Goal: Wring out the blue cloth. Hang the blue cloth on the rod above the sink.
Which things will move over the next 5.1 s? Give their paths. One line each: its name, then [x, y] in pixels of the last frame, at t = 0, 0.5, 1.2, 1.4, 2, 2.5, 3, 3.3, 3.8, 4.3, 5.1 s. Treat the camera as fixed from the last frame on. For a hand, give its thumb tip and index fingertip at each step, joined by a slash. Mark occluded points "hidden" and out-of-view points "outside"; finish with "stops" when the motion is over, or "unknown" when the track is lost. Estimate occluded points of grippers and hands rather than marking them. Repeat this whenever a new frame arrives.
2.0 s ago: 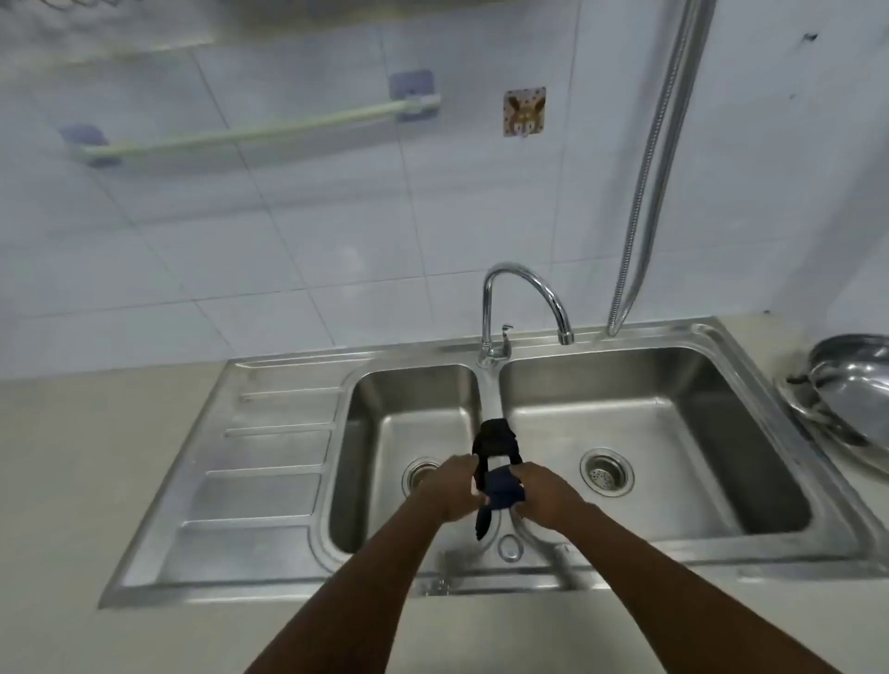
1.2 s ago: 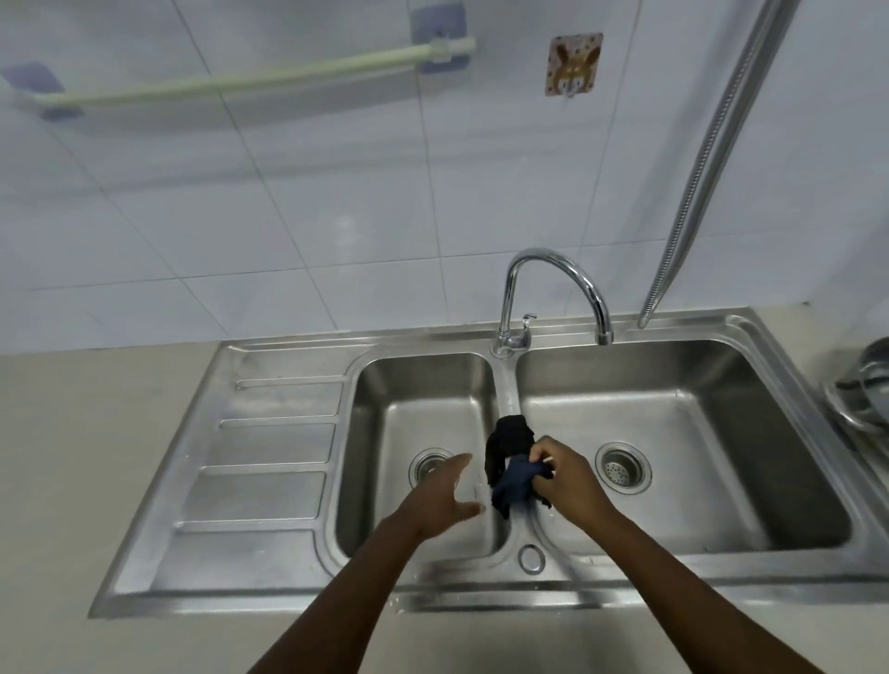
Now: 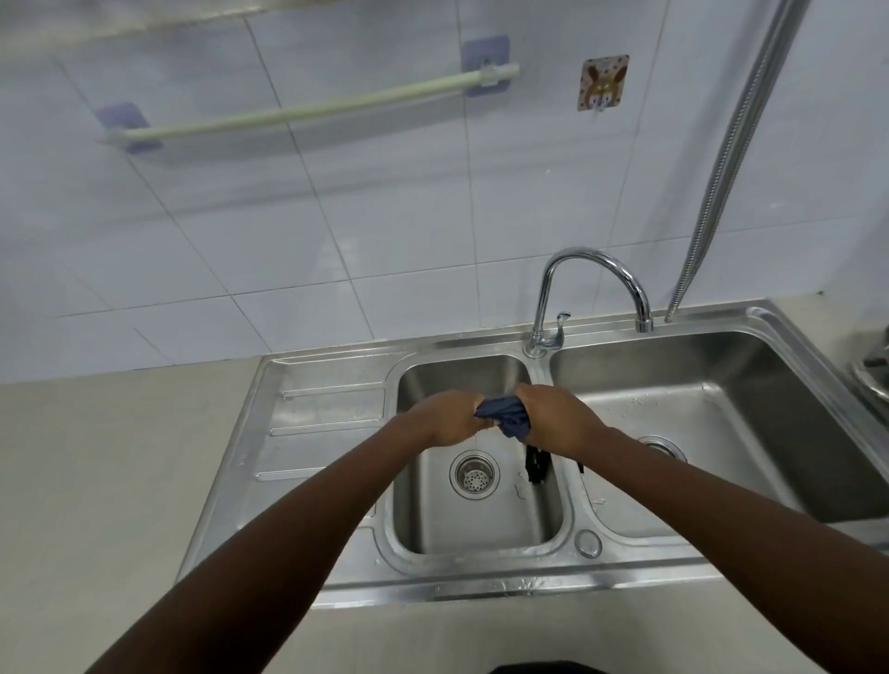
blue cloth: [504, 413] [495, 407] [498, 401] [498, 400] [501, 401] [496, 406] [502, 423] [496, 427] [515, 418] [510, 401] [534, 406]
left hand: [494, 417]/[490, 418] [483, 411]/[480, 420] [482, 400]/[475, 393] [481, 399]/[473, 396] [503, 414]/[484, 427] [486, 409]/[478, 401] [481, 419]/[472, 421] [469, 402]/[472, 414] [459, 407]/[445, 405] [441, 411]/[436, 416] [509, 401]/[511, 409]
right hand: [513, 429]/[520, 413] [502, 421]/[515, 393] [500, 410]/[517, 411] [505, 413]/[515, 409] [515, 406]/[519, 388] [507, 415]/[519, 424] [513, 402]/[510, 411] [533, 375]/[523, 379] [568, 338]/[565, 331] [553, 331]/[547, 318] [531, 326]/[521, 306]

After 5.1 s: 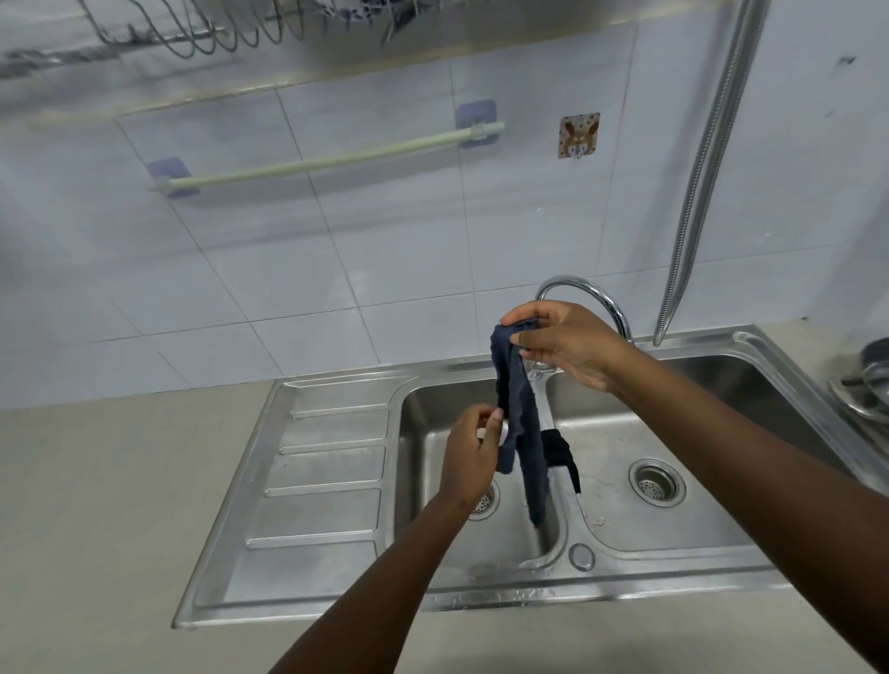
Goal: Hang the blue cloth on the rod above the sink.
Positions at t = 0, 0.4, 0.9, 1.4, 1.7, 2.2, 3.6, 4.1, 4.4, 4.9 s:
blue cloth: [520, 414] [512, 407] [492, 421] [477, 378] [465, 383] [437, 385] [323, 215] [297, 210] [290, 209] [300, 204]
left hand: [498, 412]/[501, 420] [497, 428]/[484, 433] [468, 449]/[451, 446] [386, 363]/[392, 368] [369, 352]/[382, 350] [335, 367]/[338, 364] [224, 183]/[220, 171] [210, 213]/[196, 163] [200, 231]/[192, 182] [247, 233]/[221, 180]
right hand: [513, 341]/[504, 323] [525, 342]/[513, 323] [550, 343]/[534, 325] [556, 324]/[545, 329] [544, 320]/[536, 324] [510, 309]/[502, 317] [350, 137]/[353, 129] [325, 174]/[324, 158] [326, 171]/[326, 163] [343, 198]/[336, 161]

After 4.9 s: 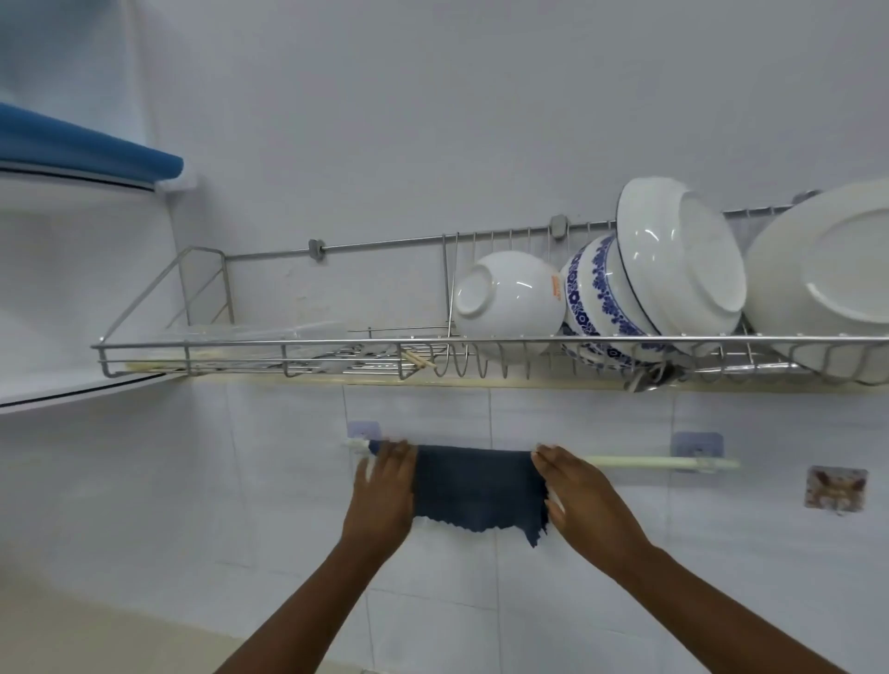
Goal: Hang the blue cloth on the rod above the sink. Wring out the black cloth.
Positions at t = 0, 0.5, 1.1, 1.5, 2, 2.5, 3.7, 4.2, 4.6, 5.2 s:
left hand: [420, 515]/[413, 455] outside outside outside outside outside outside outside outside outside
right hand: [538, 507]/[536, 464] outside outside outside outside outside outside outside outside outside

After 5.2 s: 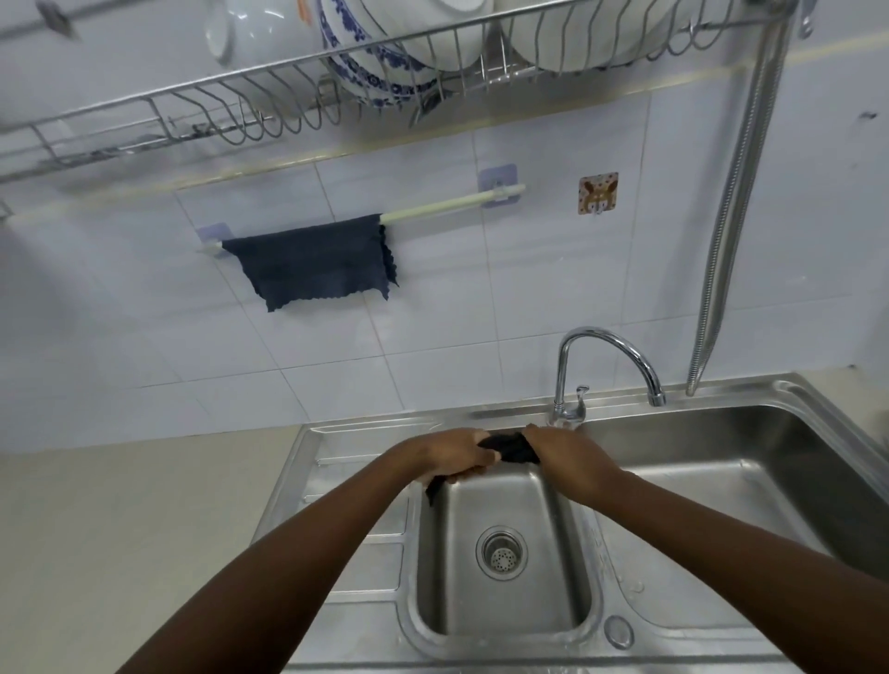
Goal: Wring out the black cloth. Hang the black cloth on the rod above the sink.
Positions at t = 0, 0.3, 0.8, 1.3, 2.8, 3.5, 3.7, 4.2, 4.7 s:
black cloth: [508, 447] [513, 447] [516, 447] [522, 474] [509, 450] [457, 372] [432, 282] [409, 242] [412, 245]
left hand: [499, 456]/[492, 467] [492, 445]/[484, 441] [490, 453]/[486, 446] [489, 463]/[502, 447] [417, 409]/[437, 410] [344, 326]/[351, 334] [309, 235]/[321, 246] [333, 223]/[352, 215] [348, 203]/[339, 227]
right hand: [539, 454]/[528, 445] [515, 464]/[533, 469] [503, 463]/[511, 469] [543, 436]/[539, 438] [596, 404]/[612, 413] [540, 285]/[546, 296] [510, 176]/[504, 181] [465, 196]/[456, 206] [459, 195]/[476, 201]

